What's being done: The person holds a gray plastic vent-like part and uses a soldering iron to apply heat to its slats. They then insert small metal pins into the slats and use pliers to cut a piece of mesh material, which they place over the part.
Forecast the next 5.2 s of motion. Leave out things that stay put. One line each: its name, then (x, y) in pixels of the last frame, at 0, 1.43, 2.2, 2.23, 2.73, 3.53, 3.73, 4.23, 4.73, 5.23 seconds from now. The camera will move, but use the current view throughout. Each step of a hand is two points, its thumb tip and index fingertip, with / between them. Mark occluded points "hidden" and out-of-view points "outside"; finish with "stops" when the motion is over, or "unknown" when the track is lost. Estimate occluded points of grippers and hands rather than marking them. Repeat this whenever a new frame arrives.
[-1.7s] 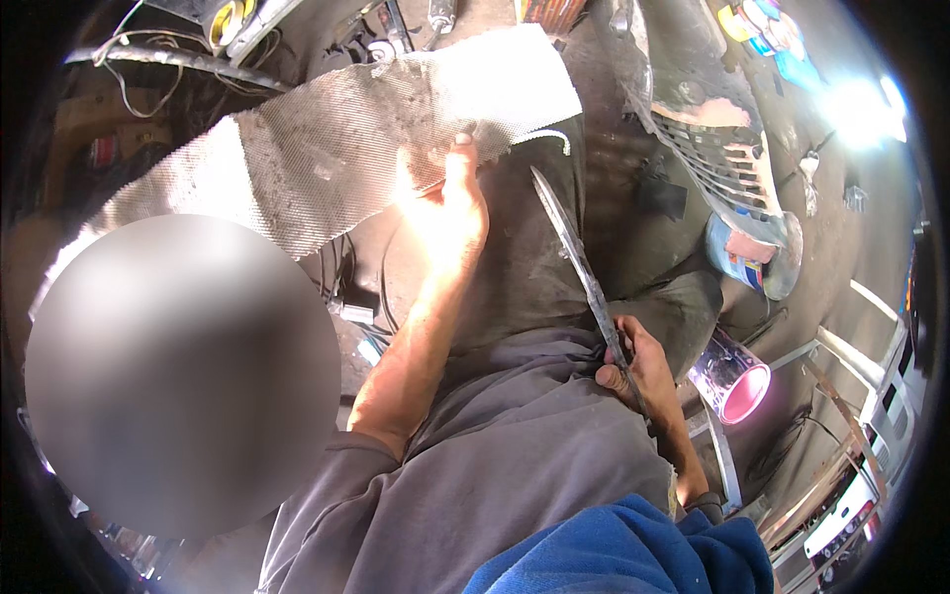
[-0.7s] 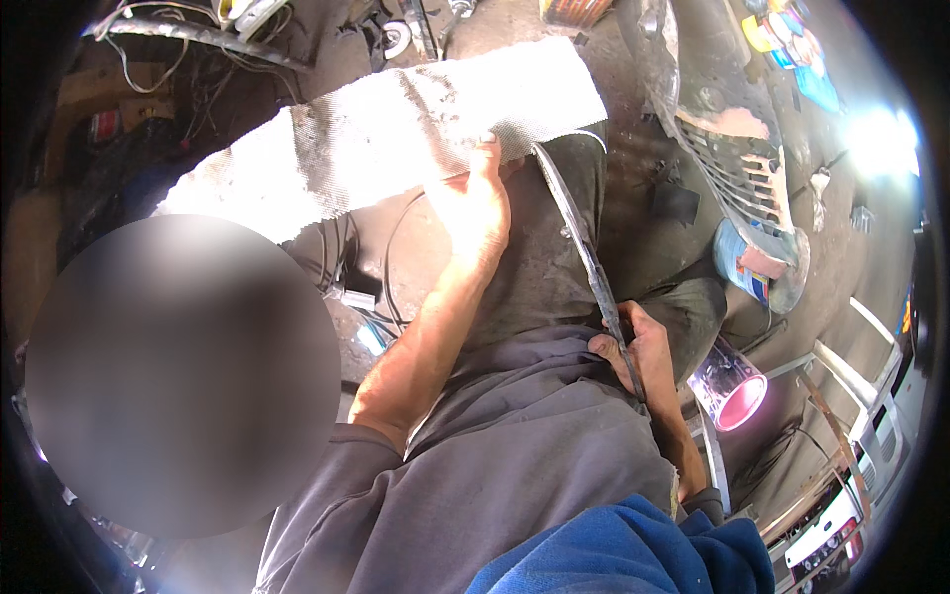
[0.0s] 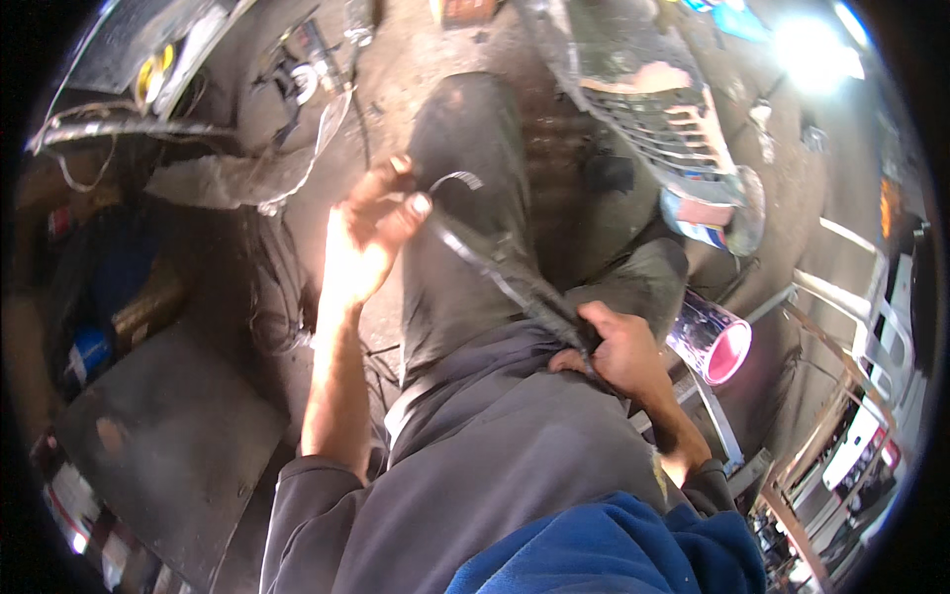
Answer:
large metal snips: (522, 290) (531, 265) (536, 270) (535, 270) (535, 265) (552, 270) (582, 245) (541, 192) (550, 190) (550, 190)
thin mesh strip: (457, 178) (428, 184) (436, 191) (436, 191) (427, 207) hidden hidden hidden hidden hidden
left hand: (419, 201)/(401, 168) (425, 193)/(425, 201) (430, 199)/(431, 213) (430, 198)/(431, 212) (405, 167)/(409, 172) (427, 149)/(424, 158) (400, 106)/(403, 117) (329, 108)/(340, 115) (347, 112)/(350, 109) (147, 138)/(155, 121)
right hand: (549, 367)/(578, 321) (564, 352)/(561, 294) (558, 353)/(565, 295) (558, 353)/(565, 295) (555, 345)/(566, 290) (563, 341)/(573, 299) (573, 290)/(589, 287) (539, 248)/(546, 231) (757, 268)/(754, 264) (718, 221)/(714, 222)

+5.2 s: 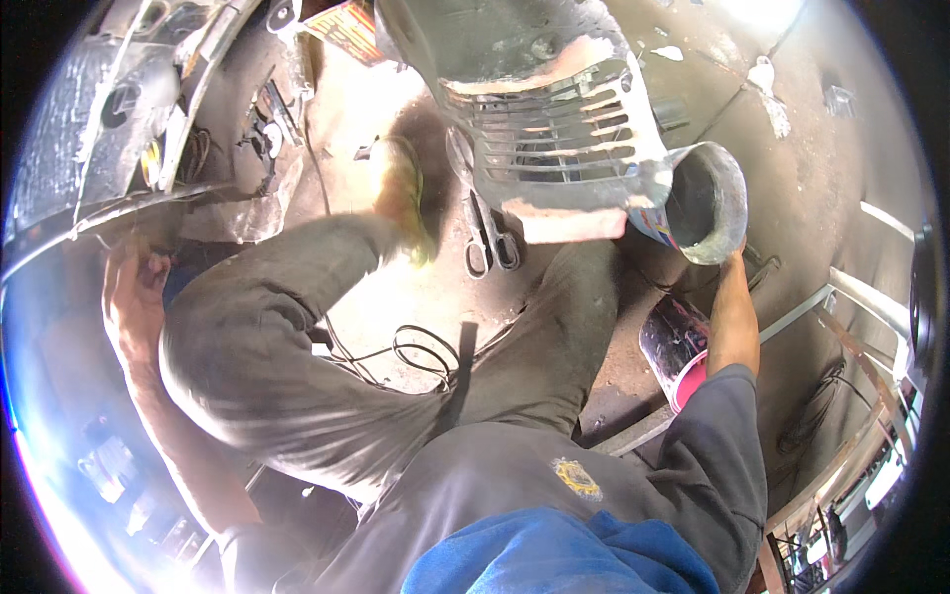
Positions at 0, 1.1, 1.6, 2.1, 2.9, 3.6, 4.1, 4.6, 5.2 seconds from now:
large metal snips: (478, 215) (478, 215) (478, 215) (478, 215) (478, 215) (478, 215) (480, 207) (436, 224) (444, 228)
thin mesh strip: hidden (516, 69) (532, 79) (545, 99) hidden hidden hidden (395, 179) (396, 178)
soldering iron: hidden (817, 241) (770, 240) (770, 277) (801, 243) hidden hidden hidden hidden
left hand: (125, 259)/(130, 244) (493, 69)/(502, 75) (509, 79)/(517, 87) (523, 102)/(527, 106) (402, 98)/(416, 83) (305, 210)/(310, 204) (387, 163)/(390, 156) (383, 165)/(372, 157) (388, 164)/(379, 159)
right hand: (720, 213)/(717, 215) (808, 298)/(818, 269) (759, 287)/(780, 259) (754, 326)/(780, 298) (785, 269)/(793, 263) (672, 298)/(681, 284) (490, 261)/(508, 222) (459, 266)/(464, 260) (457, 274)/(467, 267)

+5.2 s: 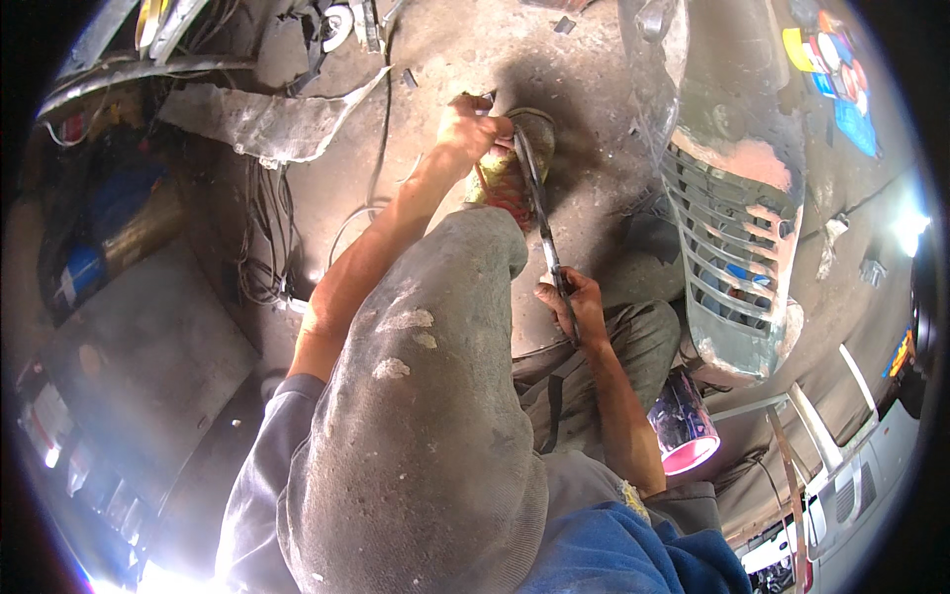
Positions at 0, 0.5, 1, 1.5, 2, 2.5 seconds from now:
large metal snips: (545, 235) (579, 237) (617, 266) stops
thin mesh strip: (505, 143) (586, 180) (735, 281) hidden hidden hidden
left hand: (507, 125)/(489, 107) (563, 192)/(569, 163) (733, 260)/(738, 219) (714, 192)/(718, 170) (654, 194)/(655, 175) (669, 185)/(669, 172)
right hand: (535, 290)/(542, 279) (562, 310)/(574, 283) (727, 310)/(753, 294) (745, 229)/(750, 217) (703, 186)/(701, 180) (706, 191)/(699, 178)

